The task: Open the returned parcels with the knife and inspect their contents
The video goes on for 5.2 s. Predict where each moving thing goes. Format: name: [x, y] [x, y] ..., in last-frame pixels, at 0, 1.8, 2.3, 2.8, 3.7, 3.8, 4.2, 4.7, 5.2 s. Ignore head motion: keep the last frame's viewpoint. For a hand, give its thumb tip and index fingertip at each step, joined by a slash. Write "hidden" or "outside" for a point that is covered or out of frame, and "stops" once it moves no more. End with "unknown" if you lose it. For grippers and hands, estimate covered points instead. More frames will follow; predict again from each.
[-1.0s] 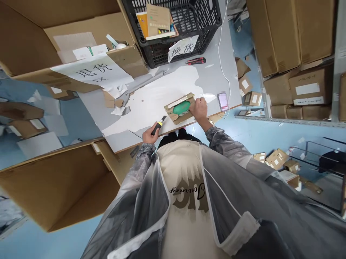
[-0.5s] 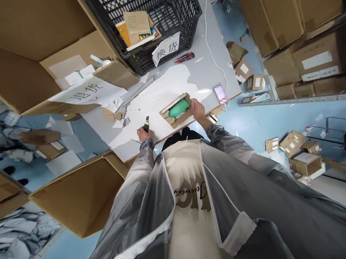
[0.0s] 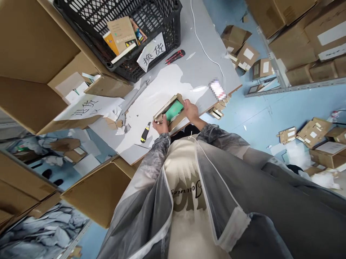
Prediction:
small brown cardboard parcel: [170, 113] [167, 97] [167, 99] [168, 99] [150, 81] [150, 86] stops
green and pink product box: [174, 111] [170, 99] [166, 103] [173, 96] [136, 101] [143, 109] [177, 113] [174, 120] [177, 120]
left hand: [169, 115]/[159, 114] [179, 101]/[172, 93] [183, 94]/[177, 88] [176, 104]/[171, 92] [147, 99]/[122, 95] [154, 105]/[132, 103] [180, 119]/[174, 109] [184, 121]/[182, 109] [173, 128]/[168, 119]
right hand: [184, 102]/[184, 104] [180, 92]/[179, 97] [183, 93]/[179, 98] [183, 88]/[177, 93] [164, 69]/[160, 78] [169, 72]/[165, 79] [180, 113]/[177, 108] [188, 107]/[190, 109] [188, 118]/[183, 109]

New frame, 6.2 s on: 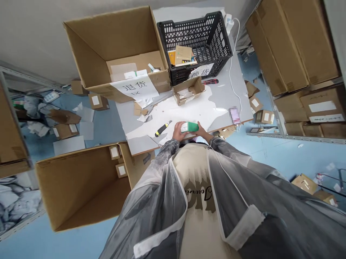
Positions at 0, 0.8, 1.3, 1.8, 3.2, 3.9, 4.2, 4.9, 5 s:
green and pink product box: [190, 127] [184, 122] [183, 126] [183, 128] [192, 132] [221, 100] [210, 113] [203, 114] [201, 112]
cream bottle with pale blue cap: hidden hidden hidden hidden hidden [180, 121] [178, 124] [177, 127] [177, 128]
left hand: [191, 130]/[186, 122] [173, 122]/[179, 123] [177, 124]/[180, 120] [182, 129]/[179, 117] [187, 138]/[185, 128] [182, 128]/[176, 121] [188, 125]/[178, 118] [186, 125]/[177, 121] [185, 126]/[177, 121]
right hand: [188, 133]/[193, 120] [189, 123]/[194, 107] [195, 121]/[198, 101] [201, 111]/[203, 96] [201, 119]/[205, 108] [222, 102]/[219, 99] [205, 113]/[205, 111] [204, 123]/[196, 114] [203, 122]/[200, 114]

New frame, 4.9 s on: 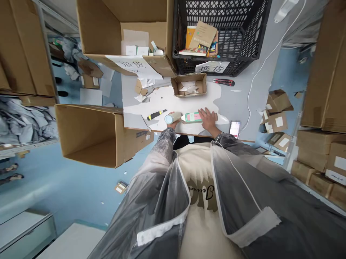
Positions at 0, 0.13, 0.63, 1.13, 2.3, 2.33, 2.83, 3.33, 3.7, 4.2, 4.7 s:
green and pink product box: [196, 117] [195, 115] [201, 116] [193, 121] [176, 121] stops
cream bottle with pale blue cap: [172, 118] [173, 118] [176, 121] [176, 120] [175, 118] [175, 118] [183, 119] [185, 122] [186, 117] [190, 118] [184, 120]
left hand: [182, 118]/[175, 111] [181, 119]/[175, 112] [182, 123]/[178, 113] [172, 125]/[168, 112] [179, 122]/[175, 115] [179, 122]/[175, 115] [178, 111]/[182, 114] [182, 126]/[178, 114] [179, 116]/[183, 119] [183, 127]/[184, 109] [186, 126]/[182, 112]
right hand: [201, 123]/[198, 112] [201, 122]/[203, 112] [202, 122]/[208, 116] [200, 117]/[199, 117] [192, 118]/[193, 117] [189, 120]/[192, 117] [184, 125]/[191, 122] [195, 113]/[191, 122] [187, 114]/[192, 113] [195, 106]/[194, 108] [189, 111]/[185, 119]

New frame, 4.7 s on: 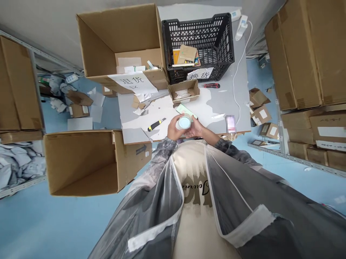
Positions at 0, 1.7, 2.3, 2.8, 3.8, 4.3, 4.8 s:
green and pink product box: [186, 111] [183, 126] [167, 131] [166, 128] [193, 123] [201, 122] [206, 121]
cream bottle with pale blue cap: [184, 123] [167, 115] [174, 115] [172, 113] hidden hidden hidden
left hand: [189, 126]/[182, 115] [167, 127]/[169, 104] [184, 130]/[174, 112] [178, 125]/[171, 109] [181, 118]/[185, 109] [189, 112]/[188, 109] [191, 103]/[193, 103]
right hand: [187, 114]/[185, 123] [186, 135]/[191, 120] [182, 133]/[188, 121] [180, 135]/[186, 122] [190, 133]/[190, 123] [193, 134]/[191, 124] [195, 133]/[189, 125]

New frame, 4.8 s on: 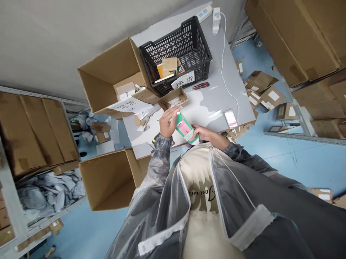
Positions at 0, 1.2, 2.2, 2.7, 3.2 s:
green and pink product box: [185, 129] [184, 119] [181, 116] [181, 118] [175, 124]
left hand: [177, 112]/[181, 110] [177, 107]/[172, 105] [166, 109]/[171, 108] [167, 115]/[166, 104] [155, 129]/[157, 111]
right hand: [193, 137]/[186, 130] [194, 124]/[187, 121] [186, 110]/[188, 93] [189, 107]/[184, 112] [186, 110]/[182, 113]

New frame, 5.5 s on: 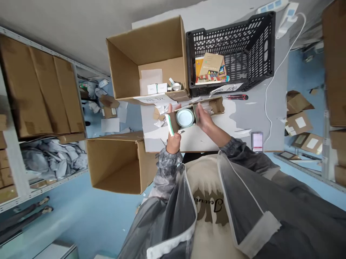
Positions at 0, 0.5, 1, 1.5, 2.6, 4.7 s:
green and pink product box: [183, 119] [149, 91] [143, 84] [154, 92] hidden hidden
left hand: [192, 131]/[183, 111] [149, 100]/[136, 83] [147, 79]/[142, 77] [157, 92]/[153, 86] [193, 106]/[194, 110] [280, 107]/[268, 104]
right hand: [194, 97]/[188, 108] [160, 81]/[159, 89] unknown

